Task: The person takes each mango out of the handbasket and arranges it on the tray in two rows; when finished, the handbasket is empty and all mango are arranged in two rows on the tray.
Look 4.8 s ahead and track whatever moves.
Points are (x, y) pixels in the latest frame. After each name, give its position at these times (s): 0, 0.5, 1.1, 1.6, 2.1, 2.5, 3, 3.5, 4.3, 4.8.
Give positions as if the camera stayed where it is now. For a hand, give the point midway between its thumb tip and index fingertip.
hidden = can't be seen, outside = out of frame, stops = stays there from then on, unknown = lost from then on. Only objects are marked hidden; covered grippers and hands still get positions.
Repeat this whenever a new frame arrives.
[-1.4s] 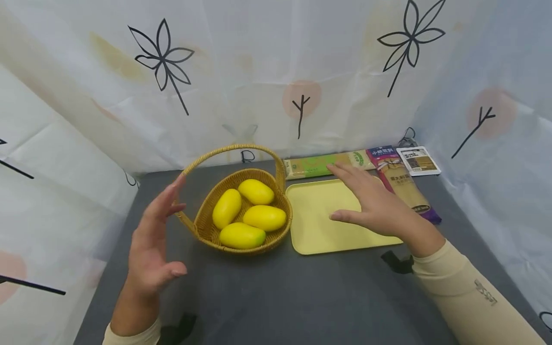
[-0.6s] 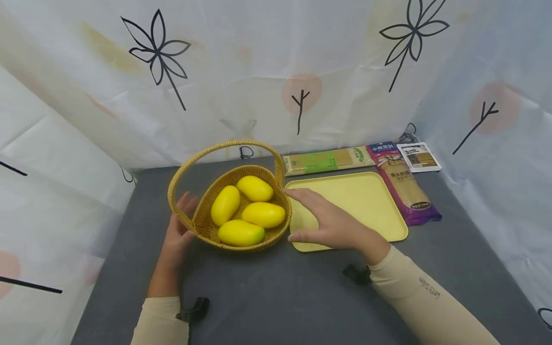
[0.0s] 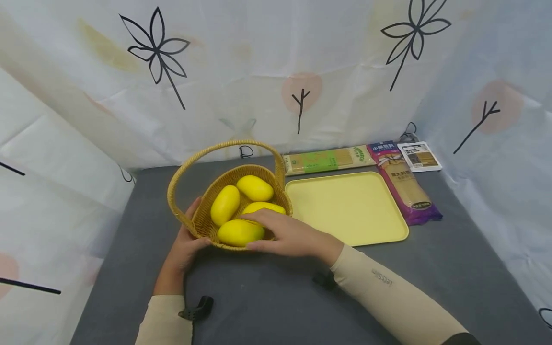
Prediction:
yellow mango with green tip: (241, 233) (236, 233) (233, 232) (234, 224) (248, 215) (276, 202) (310, 188) (323, 192) (318, 187) (318, 187)
right hand: (242, 233) (235, 234) (234, 233) (235, 225) (252, 219) (280, 206) (312, 191) (325, 193) (321, 188) (321, 188)

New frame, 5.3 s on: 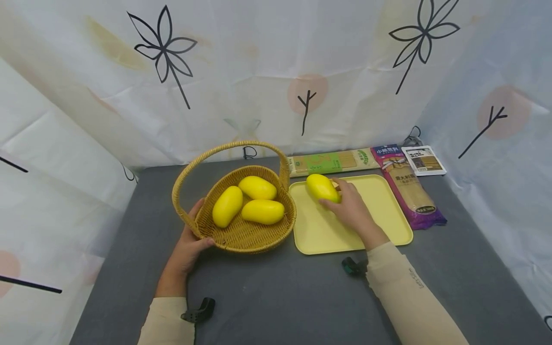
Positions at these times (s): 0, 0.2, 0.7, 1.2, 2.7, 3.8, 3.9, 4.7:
yellow mango: (263, 212) (263, 212) (263, 212) (263, 212) (252, 218) (258, 210) (262, 208) (315, 191)
right hand: (326, 189) (328, 187) (330, 181) (317, 180) (249, 217) (258, 210) (263, 209) (318, 191)

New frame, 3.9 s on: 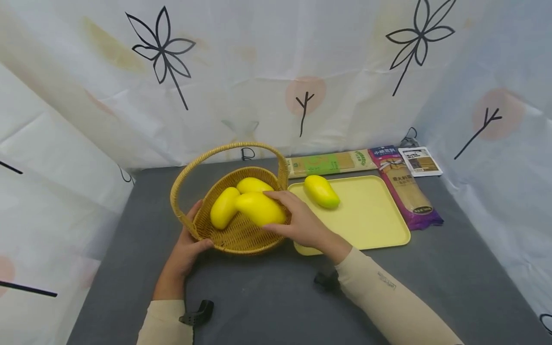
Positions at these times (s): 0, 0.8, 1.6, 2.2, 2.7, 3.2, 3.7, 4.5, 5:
yellow mango: (261, 209) (314, 192) (351, 179) (351, 185) stops
right hand: (262, 210) (316, 192) (353, 178) (351, 183) (351, 182) (352, 183) (353, 183) (360, 167) (353, 159)

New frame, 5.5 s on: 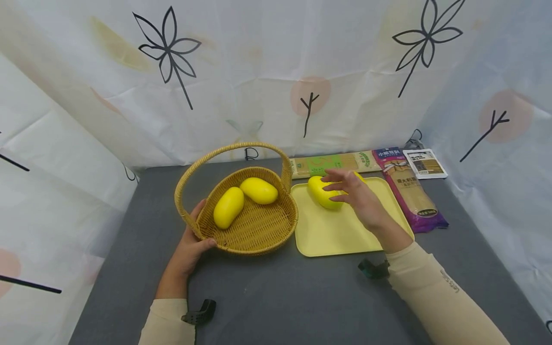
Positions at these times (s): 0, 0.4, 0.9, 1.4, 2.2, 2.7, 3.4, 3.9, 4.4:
yellow mango: (259, 191) (259, 191) (259, 191) (259, 191) (256, 190) (252, 199) (249, 201) (245, 196) (256, 205)
right hand: (334, 171) (300, 191) (259, 207) (249, 194) (245, 200) (248, 204) (249, 201) (245, 196) (255, 205)

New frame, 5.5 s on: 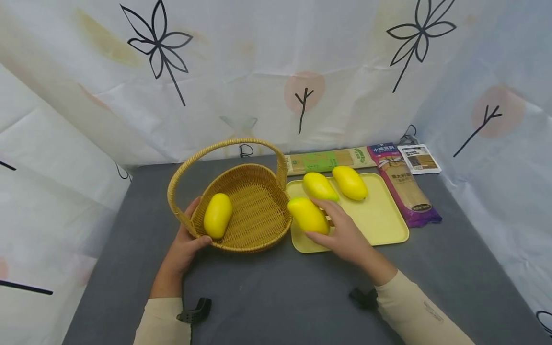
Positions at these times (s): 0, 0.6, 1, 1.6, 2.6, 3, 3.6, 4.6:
yellow mango: (308, 217) (332, 223) stops
right hand: (307, 217) (331, 222) (332, 223) (334, 221) (334, 220) (334, 221) (335, 221) (348, 206)

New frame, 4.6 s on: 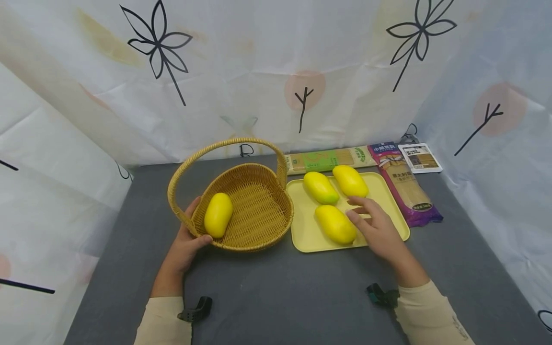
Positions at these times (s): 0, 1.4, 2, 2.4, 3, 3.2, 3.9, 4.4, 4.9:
right hand: (348, 205) (286, 212) (240, 210) (229, 200) (216, 209) (218, 216) (218, 223) (222, 218) (224, 217)

